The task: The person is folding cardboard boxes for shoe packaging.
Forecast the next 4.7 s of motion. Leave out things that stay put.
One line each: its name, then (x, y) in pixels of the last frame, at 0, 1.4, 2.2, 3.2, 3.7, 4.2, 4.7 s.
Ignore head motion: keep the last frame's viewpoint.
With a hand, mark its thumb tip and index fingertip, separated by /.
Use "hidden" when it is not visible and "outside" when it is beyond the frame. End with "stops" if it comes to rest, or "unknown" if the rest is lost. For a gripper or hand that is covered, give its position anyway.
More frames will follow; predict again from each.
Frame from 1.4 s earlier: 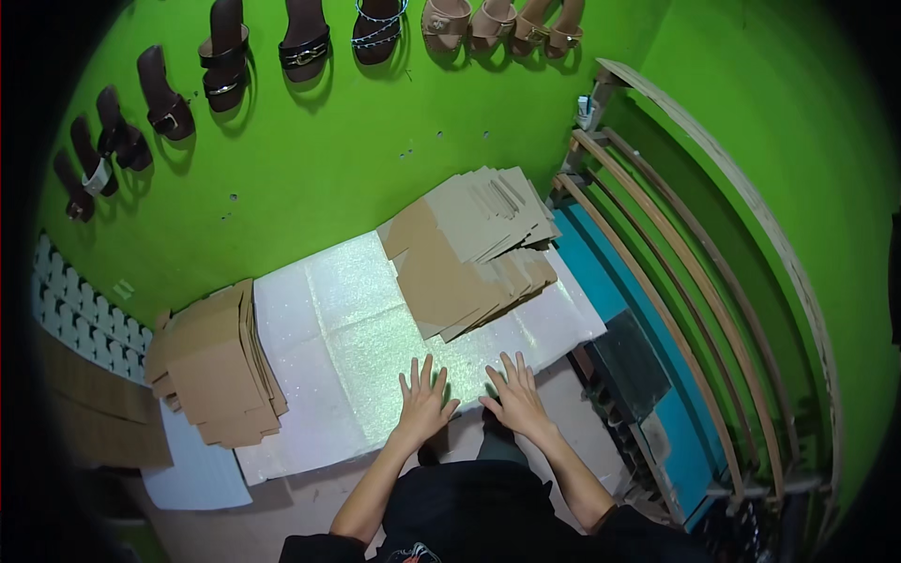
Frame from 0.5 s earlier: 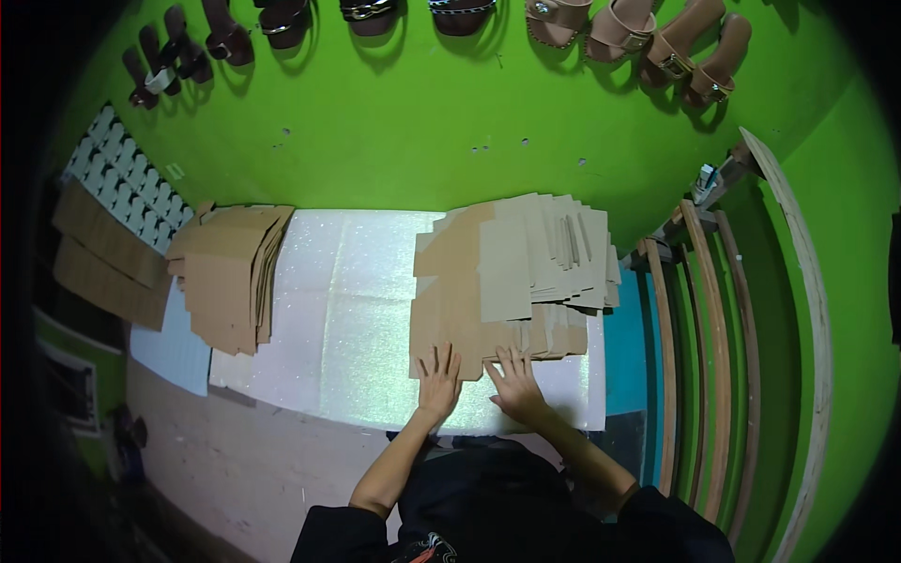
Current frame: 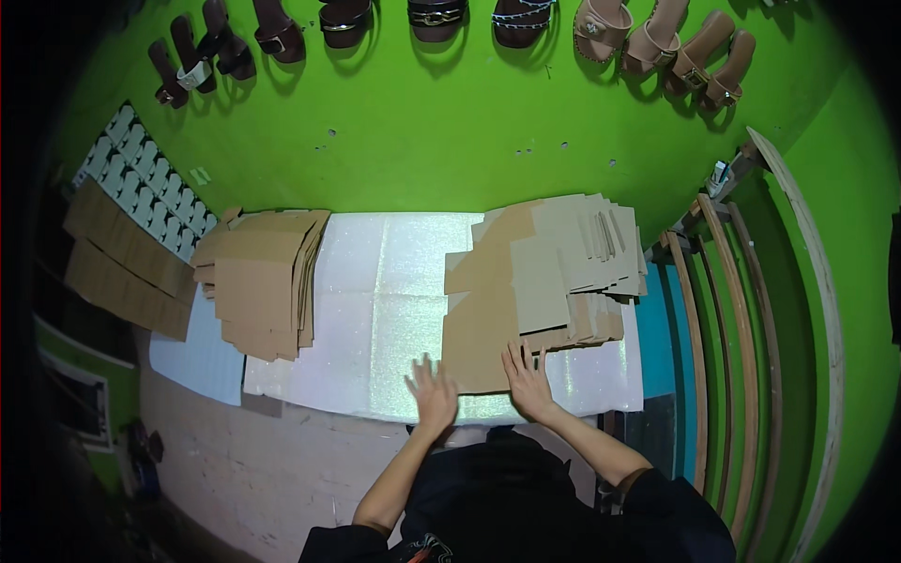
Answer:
brown cardboard shoe box: (486, 324) (381, 348) (390, 361) (400, 360) (408, 358) (397, 355) (390, 353)
left hand: (455, 381)/(442, 363) (369, 382)/(363, 371) (334, 368)/(332, 374) (332, 383)/(327, 384) (355, 388)/(341, 392) (347, 381)/(343, 385) (345, 375)/(331, 362)
right hand: (515, 378)/(508, 352) (421, 386)/(421, 377) (470, 354)/(478, 352) (493, 374)/(501, 379) (461, 376)/(486, 376) (464, 378)/(468, 375) (456, 375)/(479, 368)

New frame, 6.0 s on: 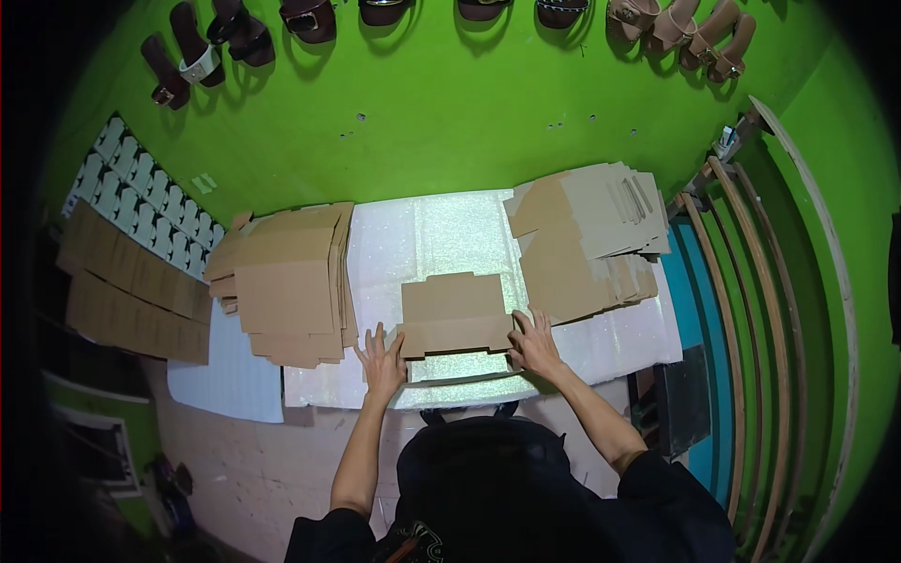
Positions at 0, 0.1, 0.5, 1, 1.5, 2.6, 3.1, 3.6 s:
left hand: (398, 362)/(401, 334) (399, 363)/(403, 334) (404, 366)/(409, 334) (429, 358)/(429, 332) (429, 360)/(430, 334) (407, 383)/(398, 364) (437, 391)/(419, 356) (443, 393)/(427, 368)
right hand: (514, 353)/(511, 332) (513, 353)/(509, 334) (514, 349)/(506, 329) (495, 347)/(490, 330) (510, 346)/(502, 330) (483, 333)/(493, 302) (477, 341)/(494, 300) (484, 354)/(490, 303)

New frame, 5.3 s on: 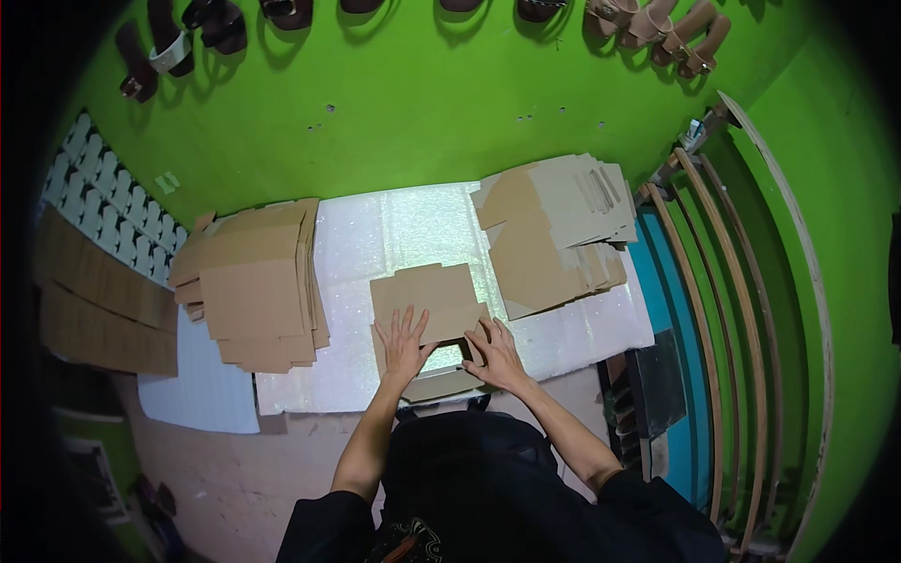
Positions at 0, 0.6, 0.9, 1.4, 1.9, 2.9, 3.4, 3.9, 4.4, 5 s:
brown cardboard shoe box: (429, 324) (428, 324) (430, 324) (428, 327) (427, 326) (426, 326) (426, 324) (427, 321) (420, 282) (422, 305)
left hand: (436, 345)/(426, 310) (436, 345)/(425, 309) (414, 342)/(397, 312) (372, 359)/(366, 335) (396, 391)/(374, 365) (418, 390)/(406, 356) (424, 361)/(385, 323) (419, 382)/(421, 316) (407, 332)/(417, 285) (429, 359)/(413, 326)
right hand: (469, 363)/(469, 334) (468, 362)/(465, 344) (483, 332)/(492, 305) (488, 333)/(482, 311) (477, 370)/(495, 336) (459, 379)/(456, 346) (445, 358)/(461, 311) (462, 371)/(438, 310) (448, 318)/(431, 279) (443, 354)/(444, 321)

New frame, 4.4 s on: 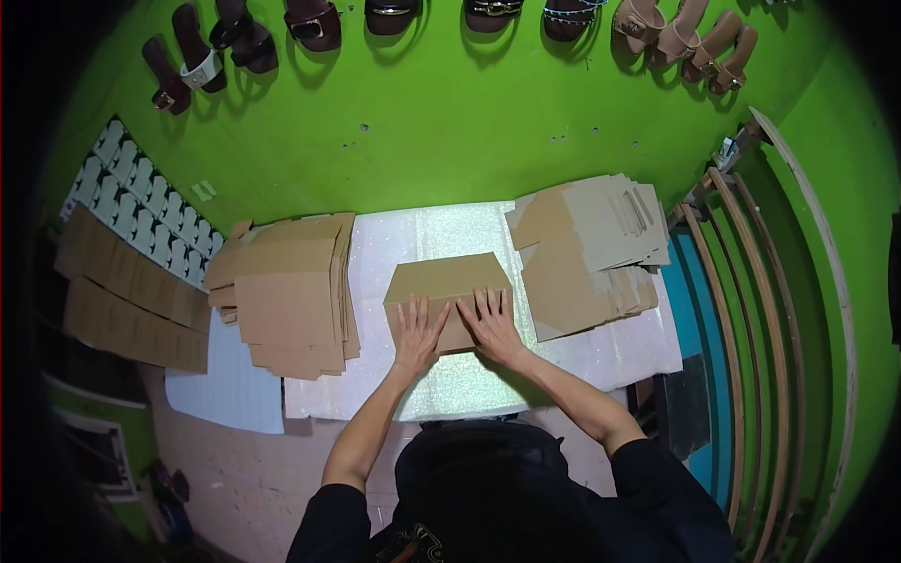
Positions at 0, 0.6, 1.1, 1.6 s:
brown cardboard shoe box: (449, 301) (450, 324) (451, 339) (452, 358)
left hand: (435, 349)/(446, 305) (455, 376)/(441, 344) (452, 400)/(443, 370) (453, 396)/(441, 362)
right hand: (475, 337)/(459, 299) (469, 372)/(471, 341) (467, 392)/(470, 360) (464, 394)/(466, 363)

